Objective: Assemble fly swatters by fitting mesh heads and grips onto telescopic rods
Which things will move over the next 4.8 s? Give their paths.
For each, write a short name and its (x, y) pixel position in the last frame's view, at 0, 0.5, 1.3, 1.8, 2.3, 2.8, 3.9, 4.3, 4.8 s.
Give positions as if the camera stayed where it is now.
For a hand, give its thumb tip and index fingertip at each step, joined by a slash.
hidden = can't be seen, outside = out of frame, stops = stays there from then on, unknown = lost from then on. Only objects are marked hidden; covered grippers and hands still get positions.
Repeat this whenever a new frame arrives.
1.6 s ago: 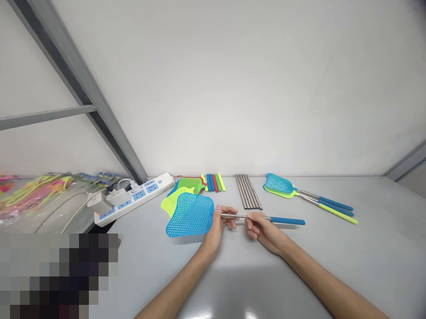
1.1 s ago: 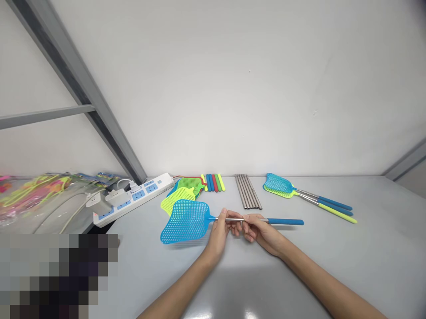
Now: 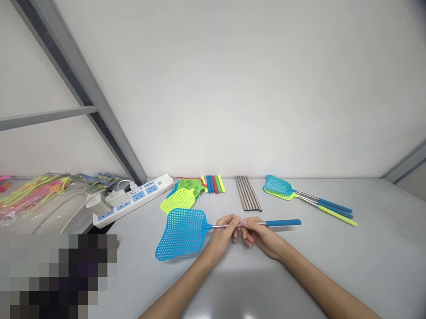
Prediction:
blue fly swatter with telescopic rod and blue grip: (227, 226) (224, 228) (229, 224) (232, 216) (233, 217) (230, 218) (241, 221) (243, 235) (234, 248)
left hand: (240, 217)/(242, 231) (240, 217)/(243, 238) (235, 211)/(246, 232) (218, 204)/(244, 222) (219, 205)/(244, 220) (219, 207)/(241, 226) (221, 218)/(228, 222) (239, 243)/(243, 252) (246, 235)/(241, 253)
right hand: (243, 220)/(246, 238) (243, 222)/(246, 241) (246, 214)/(246, 234) (249, 211)/(248, 227) (248, 213)/(249, 227) (249, 214)/(250, 228) (252, 214)/(259, 228) (250, 221)/(261, 237) (242, 225)/(254, 249)

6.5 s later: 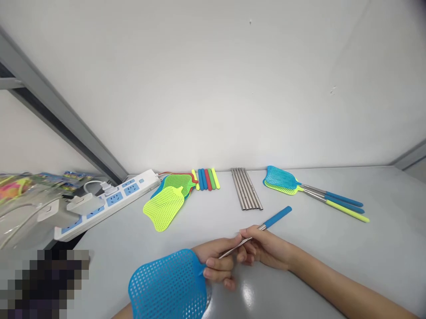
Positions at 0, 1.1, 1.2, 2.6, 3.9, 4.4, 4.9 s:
blue fly swatter with telescopic rod and blue grip: (232, 250) (235, 247) (235, 247) (237, 245) (242, 241) (243, 239) (244, 237)
left hand: (239, 234)/(243, 260) (240, 238)/(235, 253) (239, 239)/(235, 253) (240, 238)/(254, 252) unknown
right hand: (243, 229)/(254, 250) (248, 233)/(256, 239) (248, 233)/(257, 238) (251, 228)/(268, 239) (256, 224)/(274, 229) (259, 221)/(276, 225) (261, 219)/(278, 222)

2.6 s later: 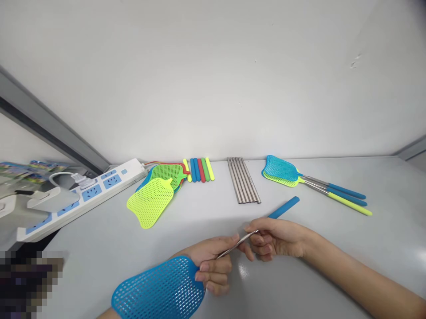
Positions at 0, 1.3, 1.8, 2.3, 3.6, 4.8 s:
blue fly swatter with telescopic rod and blue grip: (232, 247) (238, 241) (239, 239) (240, 237) (241, 236) (241, 234)
right hand: (248, 227)/(267, 239) (254, 223)/(274, 228) (257, 218)/(277, 224) (259, 216)/(279, 220) (261, 212)/(281, 216) (262, 209)/(281, 215)

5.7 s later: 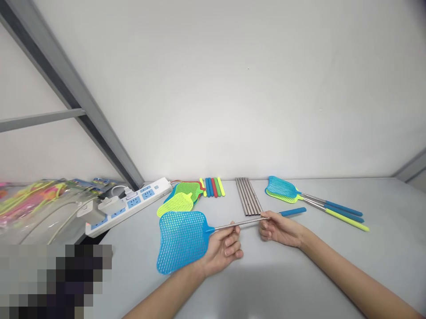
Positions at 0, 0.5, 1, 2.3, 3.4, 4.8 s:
blue fly swatter with telescopic rod and blue grip: (233, 225) (232, 228) (218, 249) (218, 244) (210, 240) (212, 235)
left hand: (234, 224)/(239, 231) (238, 226)/(247, 225) (253, 241)/(249, 246) (246, 241)/(233, 255) (237, 237)/(227, 250) (232, 232)/(221, 244)
right hand: (263, 214)/(267, 223) (262, 220)/(264, 235) (253, 233)/(256, 259) (250, 238)/(264, 257) (252, 235)/(268, 252) (261, 230)/(275, 243)

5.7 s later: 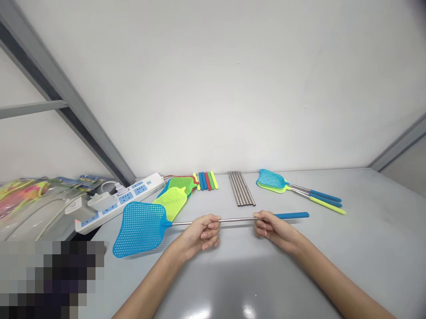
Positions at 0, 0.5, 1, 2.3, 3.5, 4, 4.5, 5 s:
blue fly swatter with telescopic rod and blue grip: (206, 222) (207, 220) (207, 219) (206, 216) (207, 214) (208, 214) stops
left hand: (219, 218)/(209, 229) (218, 218)/(208, 227) (217, 216)/(206, 225) (210, 213)/(200, 223) (208, 213)/(196, 221) (207, 213)/(194, 221) (207, 212)/(194, 221) (211, 210)/(200, 224)
right hand: (256, 214)/(269, 224) (257, 214)/(269, 222) (259, 213)/(270, 221) (261, 211)/(272, 219) (264, 209)/(275, 217) (265, 208)/(277, 217) (267, 207)/(280, 216) (269, 206)/(277, 216)

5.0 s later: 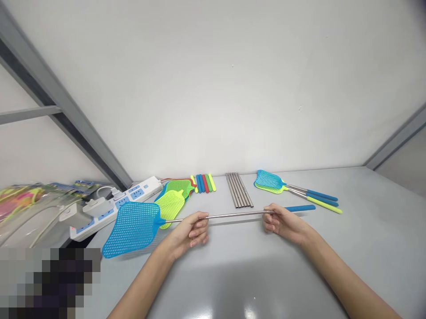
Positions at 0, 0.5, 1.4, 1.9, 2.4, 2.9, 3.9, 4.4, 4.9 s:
blue fly swatter with telescopic rod and blue grip: (208, 217) (201, 220) (183, 224) (173, 229) (165, 227) (168, 227) stops
left hand: (209, 214)/(197, 227) (215, 213)/(210, 230) (243, 216)/(244, 238) (236, 220)/(232, 240) (232, 219)/(224, 235) (231, 219)/(220, 234) (227, 219)/(216, 234) stops
right hand: (267, 208)/(275, 217) (261, 210)/(259, 226) (247, 217)/(251, 236) (238, 223)/(247, 234) (241, 221)/(248, 231) (242, 220)/(250, 230) (245, 220)/(254, 230) stops

